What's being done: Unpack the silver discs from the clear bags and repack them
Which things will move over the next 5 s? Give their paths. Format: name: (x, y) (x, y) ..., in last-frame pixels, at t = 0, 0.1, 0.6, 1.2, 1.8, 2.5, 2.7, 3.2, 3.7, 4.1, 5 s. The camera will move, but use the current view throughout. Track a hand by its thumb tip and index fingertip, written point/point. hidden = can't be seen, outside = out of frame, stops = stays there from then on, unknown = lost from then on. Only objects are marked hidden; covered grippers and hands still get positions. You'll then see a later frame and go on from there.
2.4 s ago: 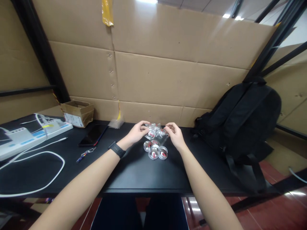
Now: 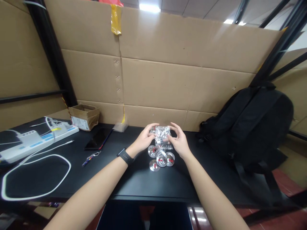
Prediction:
clear plastic bag: (162, 135) (162, 133) (158, 130) (121, 125) (124, 125) (125, 125) (124, 125) stops
silver disc with red center: hidden hidden (164, 136) (164, 136) (164, 136) (167, 137) (165, 135) (170, 134) (157, 134) (161, 136) (166, 143)
left hand: (154, 137)/(159, 125) (153, 137)/(161, 127) (154, 131)/(154, 132) (119, 125)/(119, 122) (128, 129)/(124, 121) (127, 128)/(122, 120) (126, 122)/(121, 115) (142, 128)/(145, 124) (159, 134)/(162, 130) (155, 131)/(156, 130) (153, 140)/(155, 141)
right hand: (168, 135)/(172, 123) (168, 134)/(172, 124) (170, 132)/(170, 127) (168, 133)/(168, 130) (168, 134)/(168, 130) (170, 139)/(167, 130) (167, 142)/(163, 131) (169, 138)/(168, 132) (163, 140)/(161, 132) (164, 136)/(162, 132) (168, 137)/(166, 137)

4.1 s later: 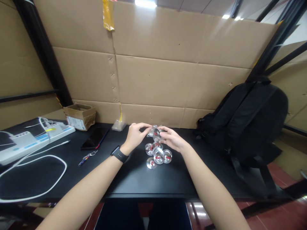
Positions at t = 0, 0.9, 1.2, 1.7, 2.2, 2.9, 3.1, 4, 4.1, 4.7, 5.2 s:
clear plastic bag: (155, 133) (159, 137) (162, 135) (158, 133) (155, 138) (155, 132) (156, 135) (155, 130) (155, 131) (106, 117) (123, 125)
silver disc with red center: (156, 134) (162, 141) (164, 147) stops
left hand: (151, 128)/(152, 128) (150, 138)/(152, 139) (151, 137)/(153, 136) (157, 137)/(156, 127) (155, 134)/(155, 134) (154, 135)/(152, 119) (154, 133)/(152, 119) (153, 130)/(155, 129) (154, 133)/(155, 130) (111, 115)/(110, 115) (122, 123)/(122, 127)
right hand: (161, 134)/(158, 129) (164, 135)/(163, 134) (168, 130)/(166, 128) (164, 128)/(164, 123) (159, 134)/(157, 134) (159, 136)/(160, 120) (160, 135)/(163, 119) (160, 133)/(159, 132) (160, 132)/(159, 132) (163, 129)/(163, 126) (162, 131)/(161, 128)

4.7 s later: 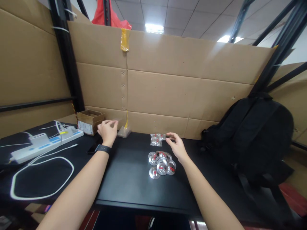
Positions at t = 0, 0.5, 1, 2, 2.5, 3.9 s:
clear plastic bag: (114, 124) (128, 132) (129, 132) (127, 131) stops
clear plastic bag: (163, 137) (163, 137) (163, 138) (173, 148) (176, 148) (161, 140)
silver disc with red center: (163, 137) (163, 137) (163, 138) (174, 148) (177, 148) (161, 141)
left hand: (118, 122)/(117, 122) (128, 130)/(127, 133) (129, 137)/(129, 134) (137, 131)/(138, 125) (146, 138)/(151, 134) (155, 141)/(160, 137)
right hand: (167, 139)/(167, 135) (166, 141)/(165, 137) (166, 142)/(165, 138) (175, 151)/(171, 143) (178, 155)/(174, 145) (163, 142)/(161, 137)

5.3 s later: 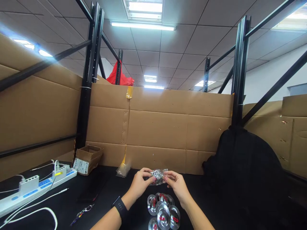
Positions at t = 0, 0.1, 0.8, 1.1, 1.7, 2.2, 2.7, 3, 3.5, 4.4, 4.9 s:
clear plastic bag: (159, 176) (161, 174) (159, 170) (159, 172) (158, 178) (157, 182) (157, 177) (158, 180) (156, 188) (157, 184) (159, 181)
silver disc with red center: (157, 176) (153, 176) (153, 191) (151, 193) stops
left hand: (155, 177)/(155, 179) (153, 175)/(152, 177) (158, 187)/(157, 192) (159, 179)/(157, 180) (158, 183)/(157, 178) (157, 183)/(158, 181) (157, 187)/(156, 169) (156, 194)/(149, 161) (155, 181)/(155, 177) (153, 178)/(154, 178) (157, 181)/(157, 180)
right hand: (164, 177)/(164, 174) (168, 174)/(168, 172) (167, 174)/(170, 171) (160, 180)/(166, 173) (163, 179)/(165, 174) (159, 184)/(157, 180) (160, 188)/(161, 168) (161, 193)/(166, 164) (158, 186)/(161, 172) (162, 178)/(160, 179) (163, 176)/(163, 178)

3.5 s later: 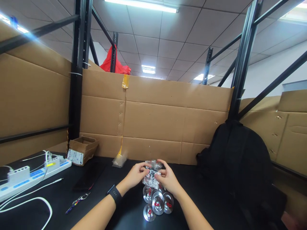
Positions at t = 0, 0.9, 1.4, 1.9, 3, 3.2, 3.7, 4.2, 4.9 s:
clear plastic bag: (152, 177) (152, 173) (155, 171) (152, 163) (119, 155) (122, 159) stops
silver disc in clear bag: hidden hidden hidden hidden (153, 164) (153, 164) (153, 164) (153, 164) (164, 168)
left hand: (151, 170)/(151, 166) (149, 168)/(151, 167) (153, 170)/(153, 169) (156, 173)/(160, 164) (116, 153)/(117, 152) (115, 164)/(121, 159) (116, 167)/(123, 159) (133, 165)/(137, 160) (144, 170)/(145, 165)
right hand: (154, 175)/(157, 162) (158, 168)/(156, 169) (159, 166)/(159, 167) (156, 168)/(155, 164) (157, 167)/(155, 163) (158, 167)/(156, 163) (156, 171)/(155, 166) (160, 167)/(157, 167) (164, 169)/(165, 169)

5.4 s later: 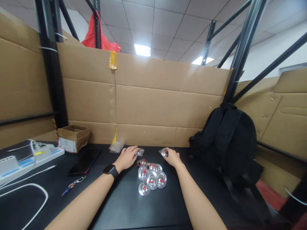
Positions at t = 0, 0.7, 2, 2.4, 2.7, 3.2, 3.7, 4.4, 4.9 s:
silver disc in clear bag: (164, 153) (156, 154) (143, 149) (145, 150) (145, 152) (147, 152) stops
left hand: (136, 155)/(141, 149) (147, 155)/(148, 149) (148, 148)/(148, 150) (146, 148)/(148, 149) (147, 150)/(148, 152) (147, 148)/(147, 154) (148, 150)/(147, 156) stops
right hand: (166, 157)/(164, 151) (157, 153)/(158, 148) (146, 158)/(148, 148) (148, 158)/(149, 147) (149, 160)/(149, 148) (149, 161)/(148, 148) stops

